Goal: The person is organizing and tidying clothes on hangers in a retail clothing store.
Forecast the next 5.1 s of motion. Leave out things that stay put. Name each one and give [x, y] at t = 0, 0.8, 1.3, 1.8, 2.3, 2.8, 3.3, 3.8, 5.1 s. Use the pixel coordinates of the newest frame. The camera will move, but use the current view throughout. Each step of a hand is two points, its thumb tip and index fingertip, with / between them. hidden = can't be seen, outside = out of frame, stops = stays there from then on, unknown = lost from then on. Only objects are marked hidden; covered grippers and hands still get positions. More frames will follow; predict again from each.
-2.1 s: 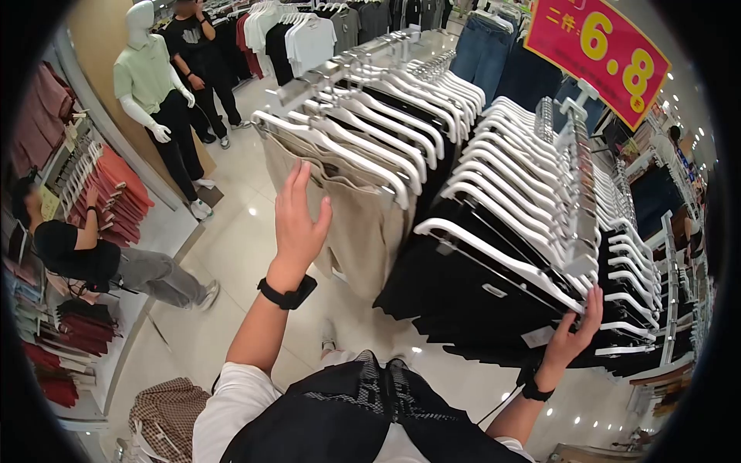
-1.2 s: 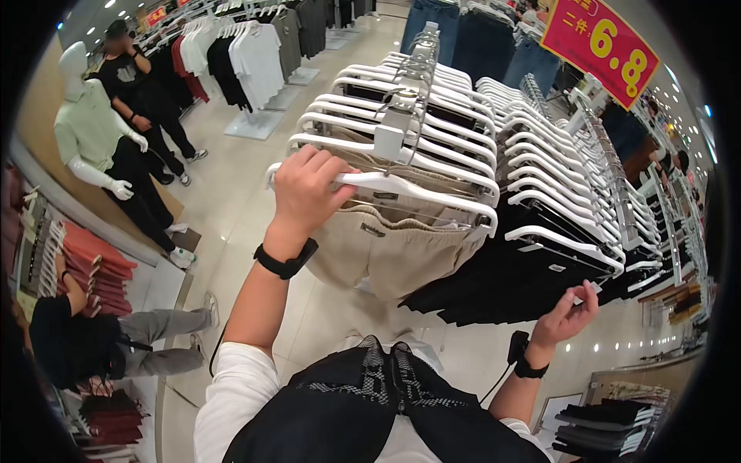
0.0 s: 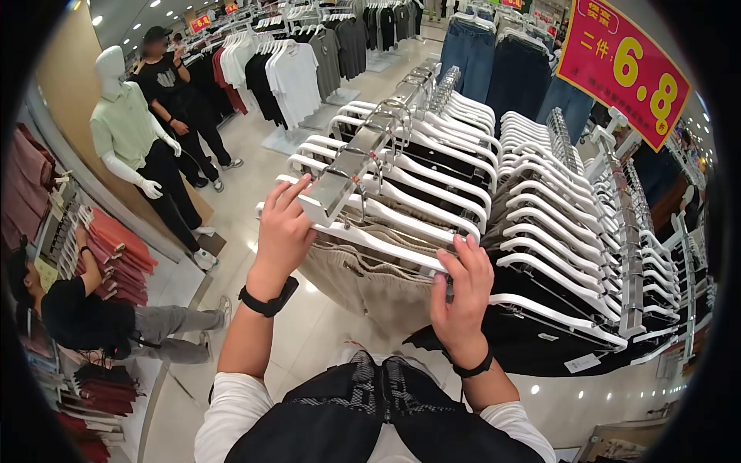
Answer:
beige trousers on white hanger: [370, 284] [353, 285] [354, 281] [353, 281] [356, 270] [325, 274] [355, 284] [358, 286] [369, 266]
left hand: [312, 220]/[330, 201] [327, 213]/[343, 190] [332, 213]/[349, 186] [329, 210]/[349, 182] [324, 211]/[322, 201] [299, 198]/[282, 183] [356, 218]/[334, 170] [360, 223]/[334, 174] [269, 218]/[249, 194]
right hand: [438, 276]/[441, 252] [416, 276]/[426, 266] [419, 275]/[426, 263] [420, 271]/[426, 262] [412, 283]/[422, 273] [439, 265]/[453, 235] [410, 268]/[429, 217] [416, 273]/[426, 220] [454, 323]/[462, 314]

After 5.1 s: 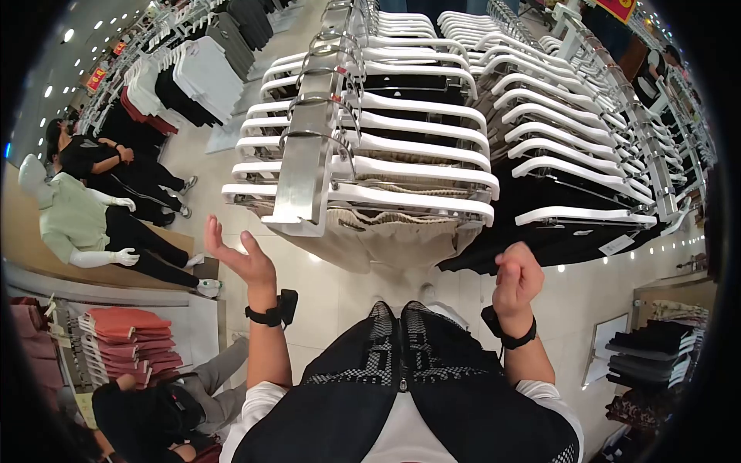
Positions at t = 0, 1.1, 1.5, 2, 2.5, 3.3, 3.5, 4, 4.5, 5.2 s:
beige trousers on white hanger: [376, 235] [372, 237] [371, 246] [380, 281] [382, 302] [360, 289] [358, 286] [375, 256] [371, 226] [371, 226]
left hand: [243, 233]/[209, 221] [336, 282]/[337, 274] [310, 307]/[324, 297] [333, 370]/[355, 359] [323, 378]/[349, 370] [295, 342]/[316, 344] [291, 338]/[311, 339] [322, 334]/[330, 323] [344, 317]/[348, 312] [391, 310]/[386, 300]
right hand: [495, 260]/[499, 246] [422, 291]/[426, 279] [465, 315]/[448, 300] [444, 346]/[430, 344] [434, 379]/[417, 366] [389, 379]/[373, 372] [390, 376]/[374, 370] [390, 364]/[391, 351] [434, 334]/[436, 332] [395, 326]/[385, 319]

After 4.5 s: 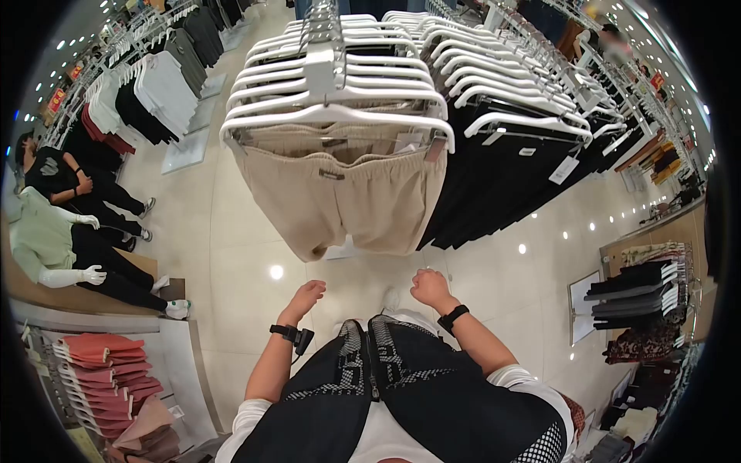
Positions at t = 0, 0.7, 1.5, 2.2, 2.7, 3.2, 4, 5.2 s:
left hand: [323, 288]/[325, 285] [370, 257]/[364, 251] [375, 258]/[368, 250] [496, 303]/[491, 293] [519, 244]/[518, 240] [564, 199]/[556, 171] [625, 152]/[611, 140] [611, 114]/[604, 106]
right hand: [414, 289]/[416, 287] [378, 271]/[366, 267] [371, 272]/[364, 267] [499, 315]/[491, 309] [541, 303]/[535, 293] [586, 234]/[581, 230] [633, 150]/[637, 134] [632, 132]/[628, 125]

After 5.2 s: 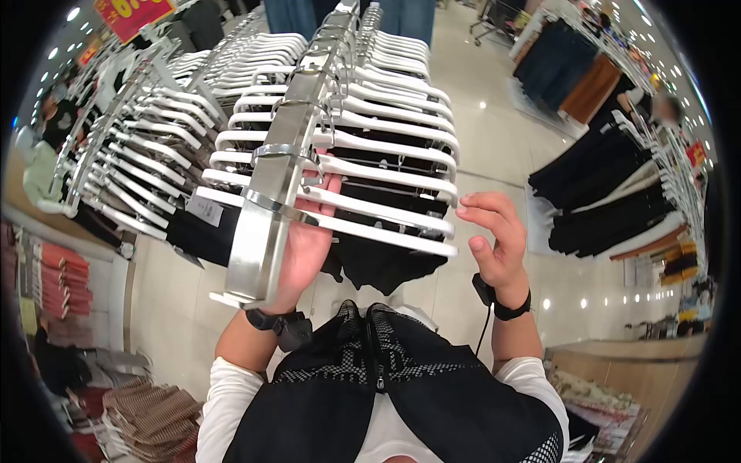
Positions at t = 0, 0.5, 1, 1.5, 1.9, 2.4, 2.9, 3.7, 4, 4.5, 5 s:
black trousers on white hanger: [370, 249] [349, 243] [344, 248] [324, 270] [331, 293] [310, 289] [376, 296] [391, 266] [387, 271] [346, 351] [373, 341]
left hand: [267, 179]/[304, 154] [265, 180]/[298, 147] [267, 177]/[299, 158] [250, 253]/[287, 215] [257, 296]/[291, 246] [266, 307]/[307, 288] [240, 303]/[246, 288] [262, 348]/[272, 327] [269, 373]/[281, 344] [287, 341]/[286, 333] [281, 361]/[285, 350]
right hand: [464, 236]/[461, 212] [481, 222]/[472, 205] [485, 222]/[477, 211] [483, 240]/[474, 228] [420, 358]/[406, 321] [370, 316]/[367, 307] [392, 339]/[398, 339] [503, 321]/[502, 315] [514, 315]/[513, 311] [450, 403]/[464, 402] [471, 363]/[475, 364]

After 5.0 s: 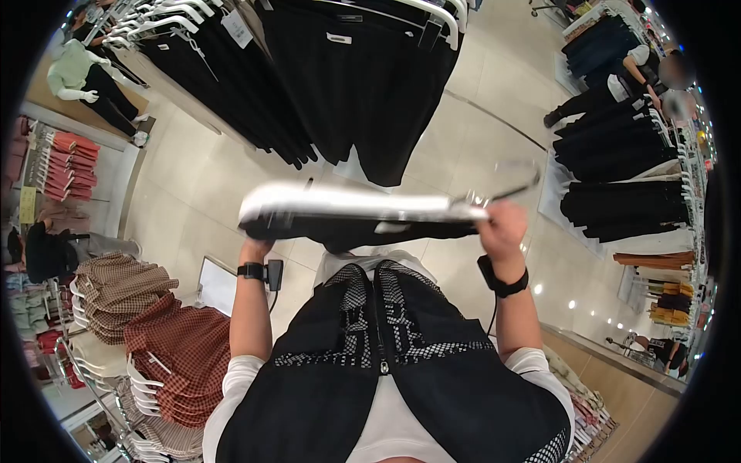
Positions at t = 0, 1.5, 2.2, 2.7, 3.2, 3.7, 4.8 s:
black trousers on white hanger: [365, 226] [288, 154] [265, 156] [240, 146] [251, 156] [264, 164] [253, 180]
black trousers on white hanger: [353, 87] [353, 87] [353, 87] [351, 71] [368, 106] [389, 114] [378, 145]
left hand: [262, 210]/[270, 202] [251, 133]/[278, 134] [247, 95]/[263, 87] [209, 94]/[232, 75] [221, 110]/[242, 85] [223, 120]/[240, 95] [207, 149]/[226, 133]
right hand: [471, 206]/[476, 205] [319, 163]/[324, 161] [340, 85]/[344, 79] [355, 4]/outside [404, 52]/[426, 59] [445, 45]/[463, 53] [456, 127]/[457, 125]

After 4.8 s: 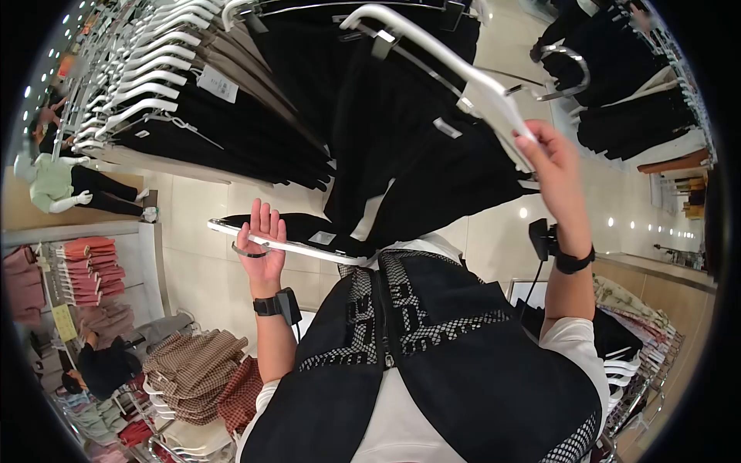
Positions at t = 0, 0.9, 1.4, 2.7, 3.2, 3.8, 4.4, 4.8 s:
black trousers on white hanger: [307, 237] [320, 229] [312, 215] [307, 235] [310, 235] [329, 244] [358, 229] [305, 211]
black trousers on white hanger: [417, 156] [317, 179] [318, 194] [323, 208] [320, 217] [327, 235] [354, 216] [317, 196]
black trousers with dark label on white hanger: [318, 69] [318, 69] [318, 69] [388, 85] [430, 152] [442, 167] [362, 154] [312, 184]
left hand: [245, 226]/[256, 200] [289, 197]/[321, 167] [296, 188]/[315, 157] [260, 201]/[260, 170] [261, 222]/[258, 204] [278, 236]/[276, 217] [318, 206]/[321, 177] [281, 190]/[289, 155]
right hand: [517, 139]/[513, 133] [366, 219]/[366, 199] [359, 242]/[356, 218] [458, 23]/[481, 29] [491, 168]/[493, 159] [501, 163]/[495, 164] [411, 170]/[401, 154] [357, 213]/[347, 191]

